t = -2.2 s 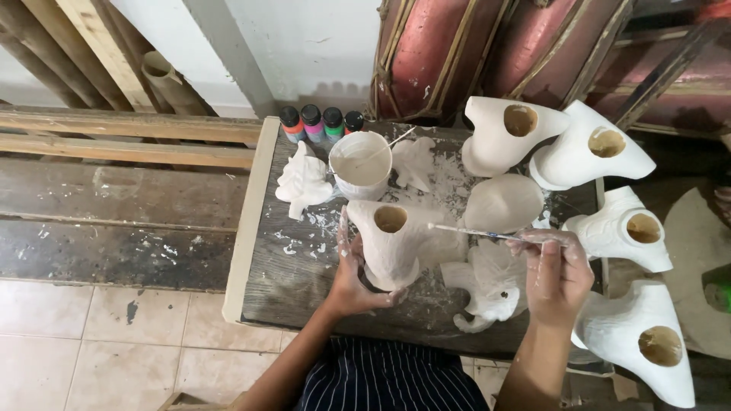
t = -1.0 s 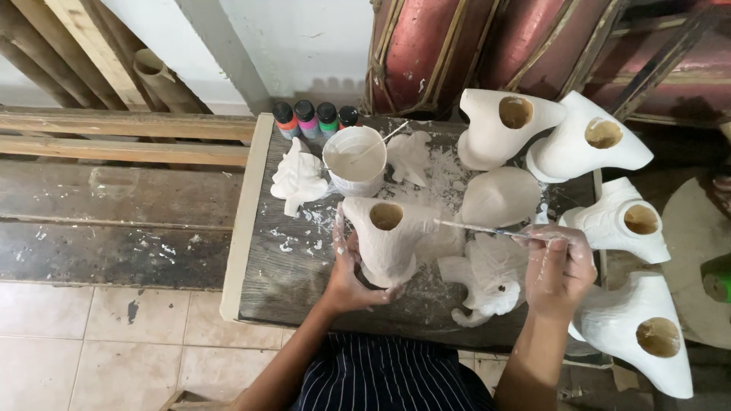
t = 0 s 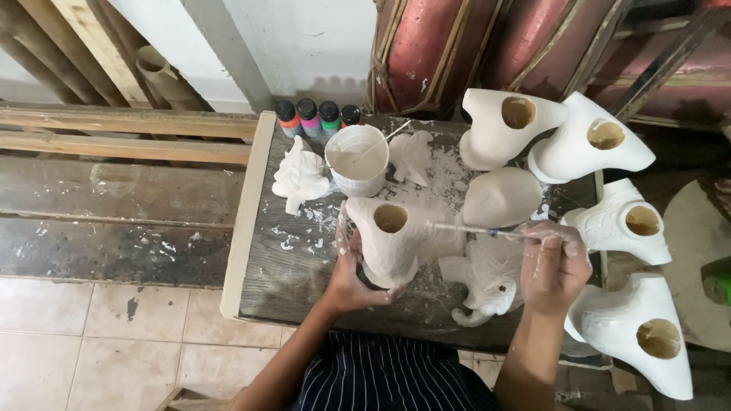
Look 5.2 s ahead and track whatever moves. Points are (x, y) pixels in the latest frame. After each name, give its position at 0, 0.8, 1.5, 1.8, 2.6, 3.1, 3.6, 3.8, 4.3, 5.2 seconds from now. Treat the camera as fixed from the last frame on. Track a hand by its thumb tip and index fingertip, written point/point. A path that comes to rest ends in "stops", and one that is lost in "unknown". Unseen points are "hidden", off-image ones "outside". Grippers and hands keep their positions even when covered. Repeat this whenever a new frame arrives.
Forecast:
thin paintbrush: (493, 232) (497, 230) (491, 243) (489, 245) (504, 242) (513, 242) (510, 245) (503, 253) (504, 253) (510, 250)
right hand: (553, 237)/(539, 238) (556, 232)/(537, 235) (547, 248)/(527, 247) (551, 246)/(529, 249) (565, 243)/(550, 244) (575, 245)/(558, 243) (569, 251)/(554, 248) (569, 255)/(552, 257) (564, 258)/(549, 256) (567, 256)/(555, 251)

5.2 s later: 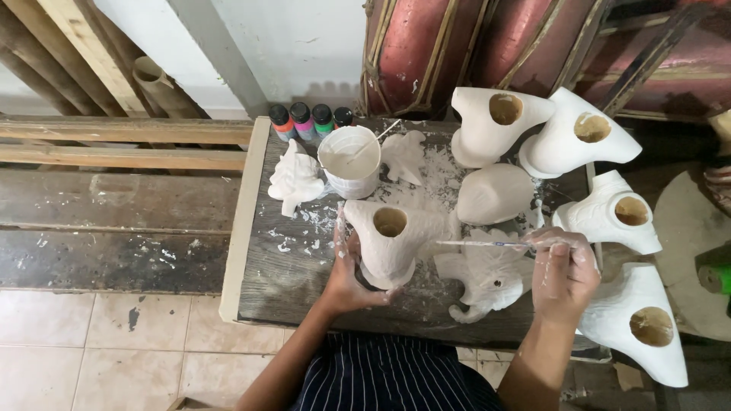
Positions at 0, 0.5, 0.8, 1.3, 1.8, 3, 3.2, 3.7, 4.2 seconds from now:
white carved puppet torso: (389, 242) (390, 242) (389, 242) (389, 243) (387, 242) (356, 246) (358, 248) (377, 250) (378, 250)
thin paintbrush: (503, 243) (489, 245) (490, 241) (486, 239) (479, 243) (362, 141) (430, 143) (469, 225) (463, 244)
left hand: (398, 290)/(334, 213) (397, 293)/(339, 211) (396, 291)/(336, 212) (398, 290)/(335, 211) (397, 291)/(335, 214) (352, 290)/(333, 224) (349, 293)/(339, 229) (365, 292)/(361, 226) (366, 294)/(360, 224)
right hand: (558, 247)/(546, 242) (545, 243)/(531, 245) (549, 245)/(533, 244) (548, 242)/(533, 242) (527, 240)/(511, 238) (362, 141)/(368, 139) (476, 147)/(462, 137) (528, 241)/(521, 228) (529, 250)/(515, 243)

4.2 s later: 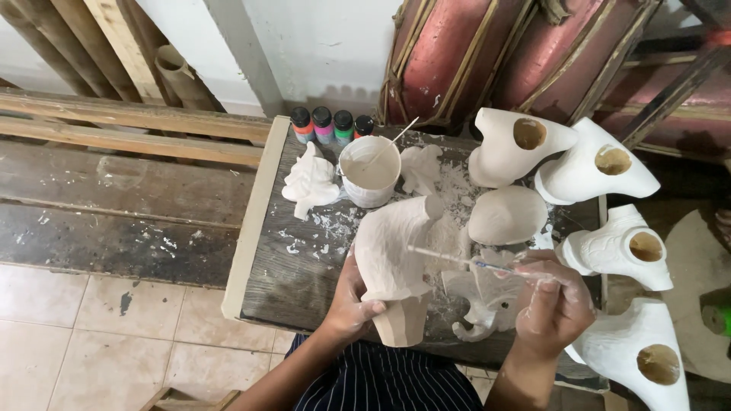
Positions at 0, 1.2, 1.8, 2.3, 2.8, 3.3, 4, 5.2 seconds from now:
white carved puppet torso: (394, 263) (399, 265) (399, 265) (400, 265) (401, 268) (403, 268) (382, 251) (388, 254)
thin paintbrush: (480, 264) (483, 264) (503, 261) (487, 276) (483, 284) (479, 290) (447, 152) (459, 151)
left hand: (381, 306)/(376, 234) (387, 310)/(376, 227) (385, 313)/(375, 229) (386, 312)/(379, 227) (389, 314)/(375, 224) (393, 318)/(370, 219) (402, 308)/(324, 223) (399, 305)/(329, 222)
right hand: (547, 277)/(532, 268) (545, 275)/(533, 271) (558, 269)/(540, 269) (554, 277)/(536, 274) (551, 277)/(528, 276) (550, 282)/(526, 281) (496, 143)/(480, 147) (529, 140)/(504, 144)

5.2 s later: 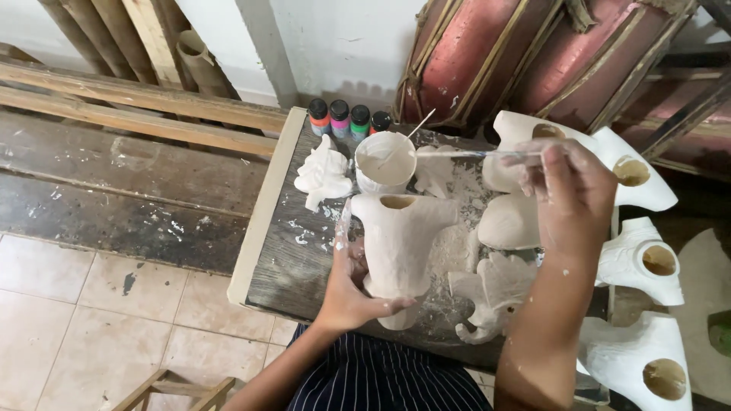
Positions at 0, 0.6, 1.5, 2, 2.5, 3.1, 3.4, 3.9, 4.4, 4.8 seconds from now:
white carved puppet torso: (399, 252) (400, 267) (391, 268) (391, 267) (395, 270) (399, 274) (397, 276) (399, 274) (407, 272) (417, 278)
thin paintbrush: (477, 154) (547, 244) (512, 245) (509, 249) (508, 250) (527, 259) (529, 262) (534, 262) (539, 255) (551, 267)
left hand: (407, 304)/(340, 217) (375, 299)/(386, 239) (351, 283)/(409, 254) (346, 283)/(412, 258) (366, 292)/(403, 248) (374, 301)/(401, 246) (370, 289)/(392, 237) (375, 282)/(395, 224) (387, 309)/(404, 223) (392, 332)/(407, 213)
right hand: (550, 147)/(523, 150) (615, 253)/(586, 252) (588, 261)/(566, 259) (587, 270)/(568, 263) (587, 275)/(565, 268) (615, 274)/(590, 274) (614, 273)/(588, 277) (621, 271)/(591, 271) (624, 273)/(602, 277) (628, 282)/(607, 278)

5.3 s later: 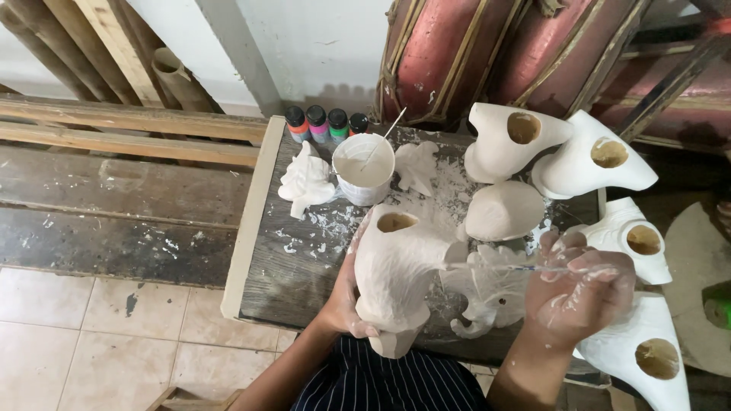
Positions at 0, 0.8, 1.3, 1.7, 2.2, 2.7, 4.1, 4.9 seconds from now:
white carved puppet torso: (396, 274) (392, 272) (372, 268) (362, 261) (357, 257) (348, 247) (397, 261) (398, 261)
thin paintbrush: (520, 267) (537, 252) (491, 235) (464, 223) (449, 234) (394, 157) (490, 256) (497, 248)
left hand: (376, 331)/(376, 211) (371, 322)/(394, 215) (362, 291)/(377, 214) (313, 269)/(328, 225) (351, 283)/(363, 234) (346, 282)/(343, 235) (380, 299)/(384, 220) (383, 299)/(382, 219)
right hand: (600, 265)/(579, 272) (600, 255)/(590, 256) (570, 241)/(556, 241) (541, 232)/(523, 230) (527, 228)/(506, 237) (411, 142)/(408, 147) (554, 262)/(538, 260) (565, 267)/(550, 263)

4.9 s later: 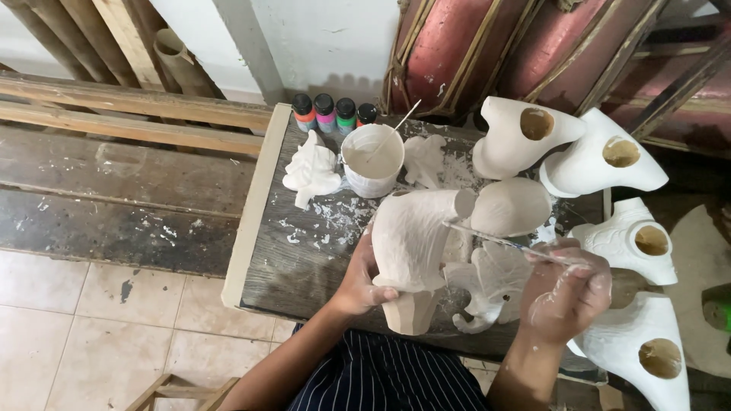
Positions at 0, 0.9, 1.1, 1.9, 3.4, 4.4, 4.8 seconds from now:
white carved puppet torso: (410, 255) (416, 254) (418, 254) (418, 254) (402, 235) (393, 234) (388, 235)
thin paintbrush: (511, 244) (508, 267) (514, 243) (503, 253) (487, 265) (384, 139) (379, 148)
left hand: (396, 292)/(393, 212) (407, 299)/(387, 198) (408, 300)/(381, 201) (414, 305)/(377, 205) (425, 294)/(345, 209) (404, 283)/(347, 216) (402, 280)/(343, 216)
right hand: (580, 266)/(564, 261) (565, 278)/(559, 273) (577, 262)/(558, 257) (567, 257)/(546, 262) (560, 273)/(536, 272) (396, 129)/(391, 132) (375, 148)/(376, 143)

